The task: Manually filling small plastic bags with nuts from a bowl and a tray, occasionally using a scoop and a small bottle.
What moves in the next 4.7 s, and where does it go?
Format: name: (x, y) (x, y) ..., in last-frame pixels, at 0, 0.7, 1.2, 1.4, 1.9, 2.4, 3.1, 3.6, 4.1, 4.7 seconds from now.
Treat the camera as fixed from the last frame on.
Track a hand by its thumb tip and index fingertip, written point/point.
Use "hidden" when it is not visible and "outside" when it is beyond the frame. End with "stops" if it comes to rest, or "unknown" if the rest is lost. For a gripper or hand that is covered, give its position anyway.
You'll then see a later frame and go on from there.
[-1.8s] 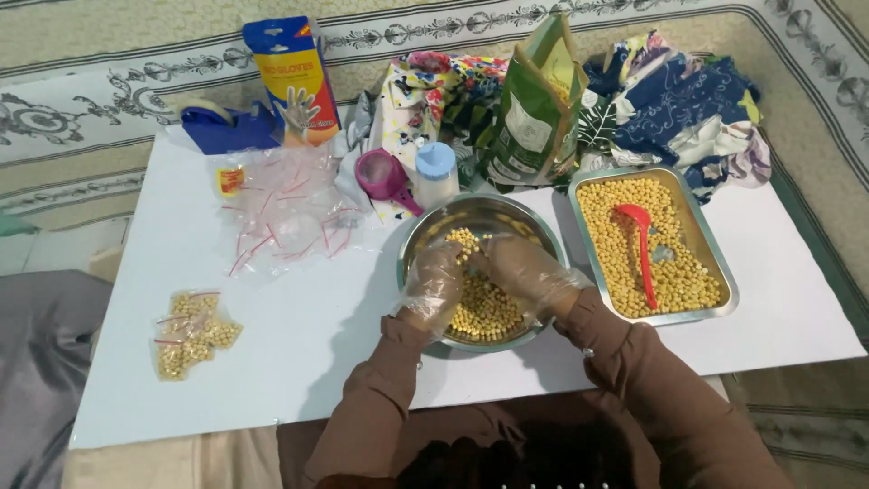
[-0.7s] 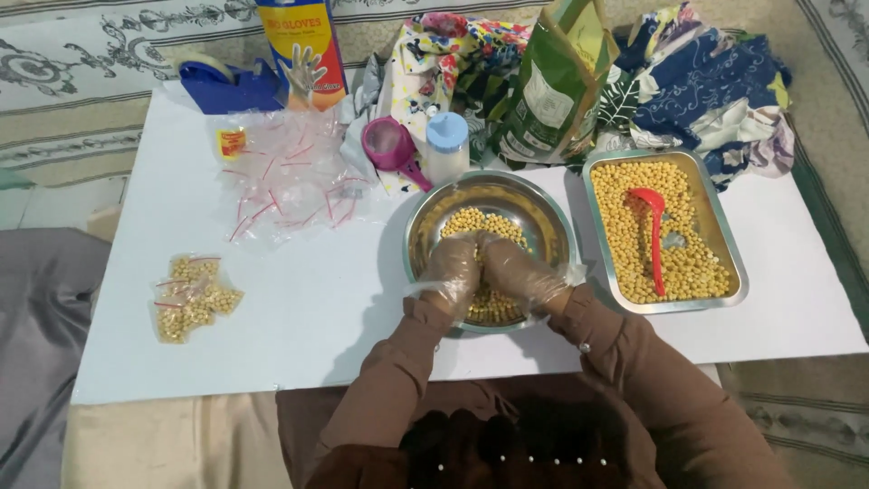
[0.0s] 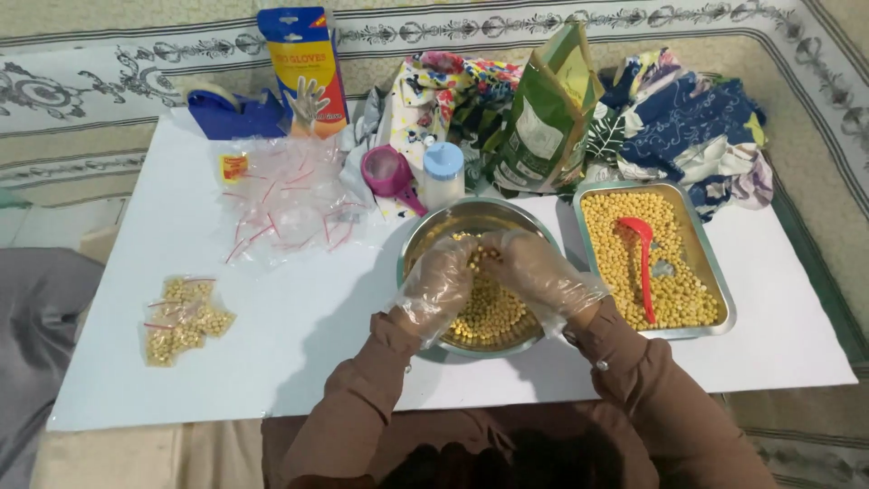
left hand: (458, 274)/(478, 244) (469, 270)/(471, 273) (464, 258)/(476, 245) (468, 245)/(480, 239) (468, 292)/(459, 259) (480, 265)/(485, 273) (462, 268)/(483, 237) (490, 321)/(460, 269) (476, 264)/(464, 268) (465, 255)/(478, 235)
right hand: (478, 268)/(474, 251) (483, 282)/(489, 270) (485, 254)/(493, 270) (482, 249)/(489, 254) (502, 331)/(497, 254) (481, 268)/(466, 275) (474, 263)/(485, 258) (478, 327)/(485, 262) (481, 277)/(463, 266) (478, 264)/(472, 250)

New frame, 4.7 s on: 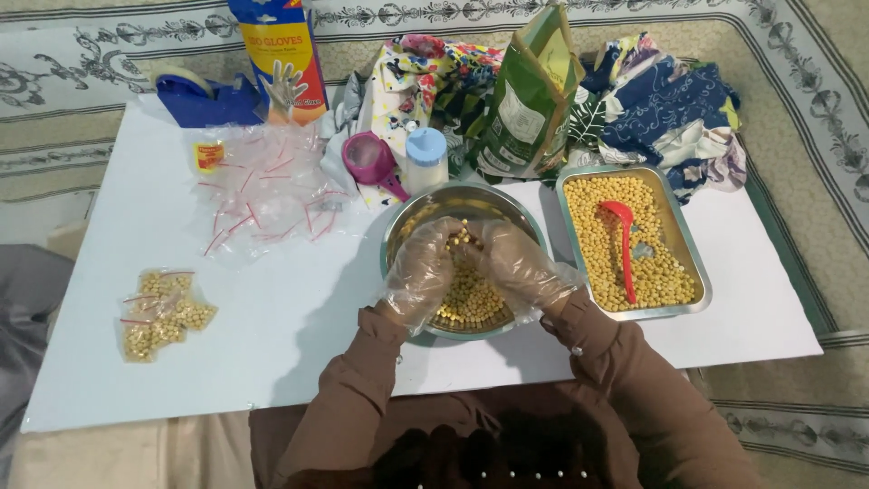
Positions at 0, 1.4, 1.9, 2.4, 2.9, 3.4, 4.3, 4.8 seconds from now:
left hand: (448, 240)/(462, 220) (446, 264)/(440, 258) (442, 239)/(448, 237) (456, 311)/(433, 266) (457, 260)/(467, 251) (451, 251)/(465, 234) (453, 272)/(458, 252) (411, 257)/(416, 260)
right hand: (461, 249)/(455, 236) (449, 303)/(471, 265) (461, 263)/(457, 255) (450, 295)/(473, 246) (469, 280)/(475, 272) (476, 263)/(460, 228) (469, 264)/(485, 251) (459, 243)/(468, 252)

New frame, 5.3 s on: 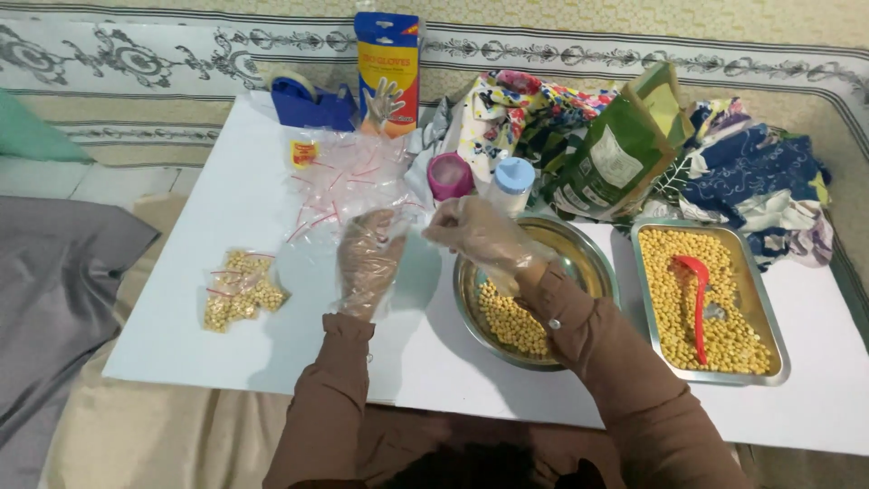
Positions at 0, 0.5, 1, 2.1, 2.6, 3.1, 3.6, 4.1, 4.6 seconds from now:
small clear zip bag with red seal: hidden hidden (395, 216) (363, 226) (415, 259) (508, 277) (528, 293) stops
left hand: (404, 240)/(393, 215) (430, 240)/(395, 229) (391, 227)/(392, 221) (379, 246)/(342, 209) (432, 250)/(397, 220) (533, 290)/(517, 248) (539, 282)/(526, 290) (539, 290)/(529, 298) (543, 310)/(545, 257)
right hand: (431, 231)/(434, 232) (413, 221)/(414, 218) (405, 223)/(408, 219) (377, 221)/(375, 192) (427, 259)/(423, 236) (511, 274)/(512, 261) (526, 284)/(531, 268) (541, 295)/(531, 268) (533, 290)/(539, 270)

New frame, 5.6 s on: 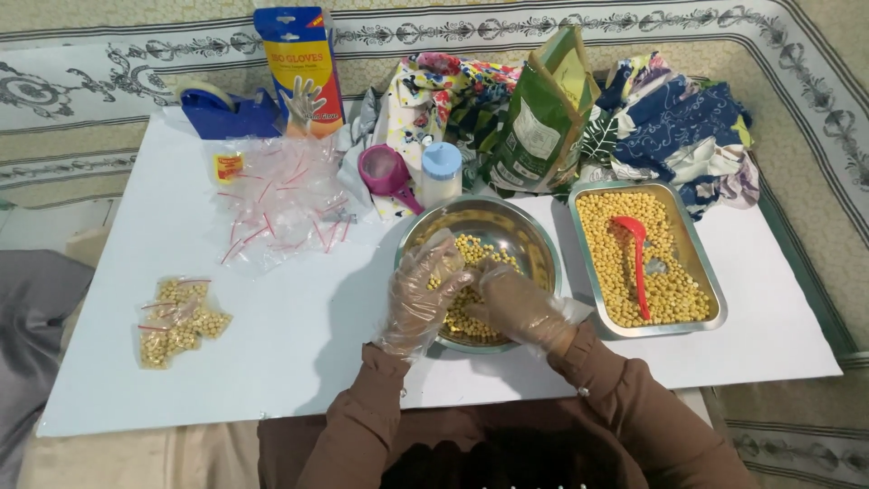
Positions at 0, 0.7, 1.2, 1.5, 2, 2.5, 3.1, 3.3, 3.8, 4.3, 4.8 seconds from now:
small clear zip bag with red seal: (445, 270) (460, 275) (461, 277) (456, 272) (449, 270) (459, 274) (463, 280) (464, 280) (453, 276) (455, 275) (469, 278)
left hand: (476, 275)/(454, 240) (486, 286)/(470, 249) (500, 280)/(476, 250) (480, 279)/(460, 241) (479, 276)/(458, 242) (481, 279)/(467, 246) (488, 287)/(476, 250) (484, 286)/(471, 248) (479, 275)/(460, 242) (483, 285)/(465, 248) (487, 290)/(479, 252)
right hand: (462, 309)/(481, 290) (479, 259)/(474, 255) (474, 267)/(460, 259) (493, 255)/(481, 247) (479, 312)/(484, 295) (495, 266)/(488, 259) (474, 271)/(463, 260) (480, 266)/(472, 259) (472, 316)/(480, 293) (488, 298)/(482, 289) (484, 267)/(472, 263)

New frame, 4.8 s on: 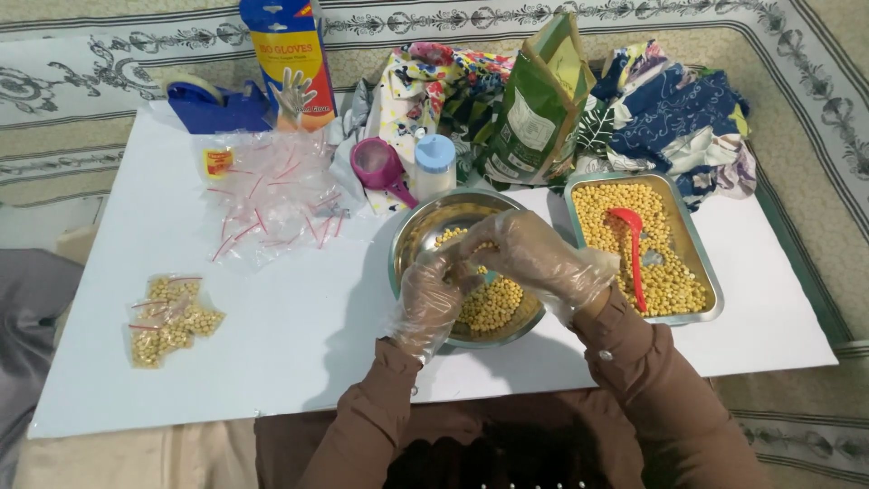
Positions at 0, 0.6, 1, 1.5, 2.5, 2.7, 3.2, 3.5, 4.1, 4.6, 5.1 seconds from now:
left hand: (480, 282)/(472, 244) (484, 269)/(464, 241) (475, 272)/(453, 234) (477, 274)/(457, 242) (475, 279)/(464, 244) (484, 274)/(467, 240) (479, 278)/(460, 238) (490, 285)/(468, 235) (473, 266)/(469, 250) (465, 256)/(458, 253) (450, 249)/(441, 252)
right hand: (476, 259)/(465, 255) (474, 259)/(465, 253) (487, 281)/(486, 272) (479, 297)/(481, 288) (474, 265)/(459, 259) (472, 265)/(457, 257) (488, 262)/(474, 252) (480, 264)/(468, 263) (477, 254)/(469, 259) (475, 254)/(471, 252) (465, 247)/(466, 243)

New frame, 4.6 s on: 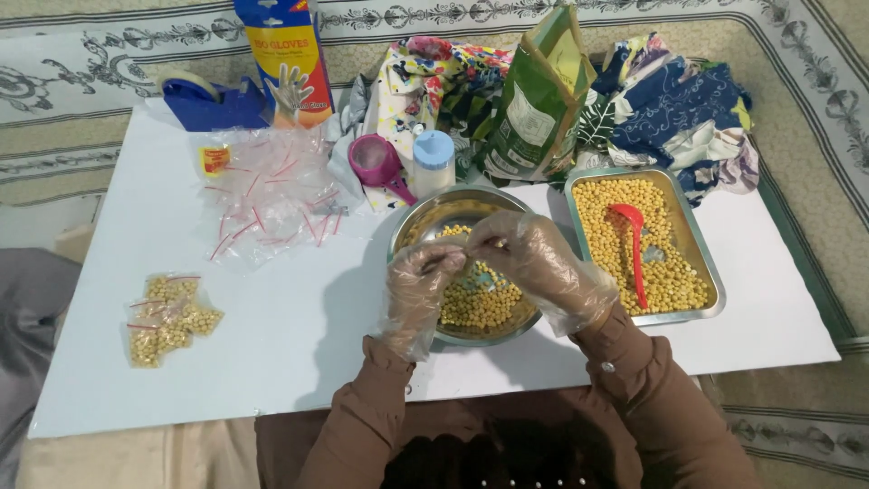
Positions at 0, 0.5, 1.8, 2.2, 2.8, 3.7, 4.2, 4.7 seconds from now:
small clear zip bag with red seal: (458, 265) (452, 265) (213, 350) (168, 345) (175, 338) (184, 350) stops
small clear zip bag with red seal: hidden hidden hidden hidden hidden hidden (305, 215) (347, 238)
left hand: (466, 252)/(459, 249) (450, 246)/(441, 248) (189, 348)/(189, 353) (188, 356)/(131, 337) (172, 337)/(125, 324) (299, 243)/(283, 229) (289, 245)/(256, 213) (355, 236)/(347, 228)
right hand: (476, 250)/(472, 248) (466, 243)/(466, 239) (208, 328)/(214, 324) (170, 340)/(177, 328) (182, 319)/(182, 304) (306, 227)/(310, 218) (306, 208)/(303, 208) (366, 245)/(345, 214)

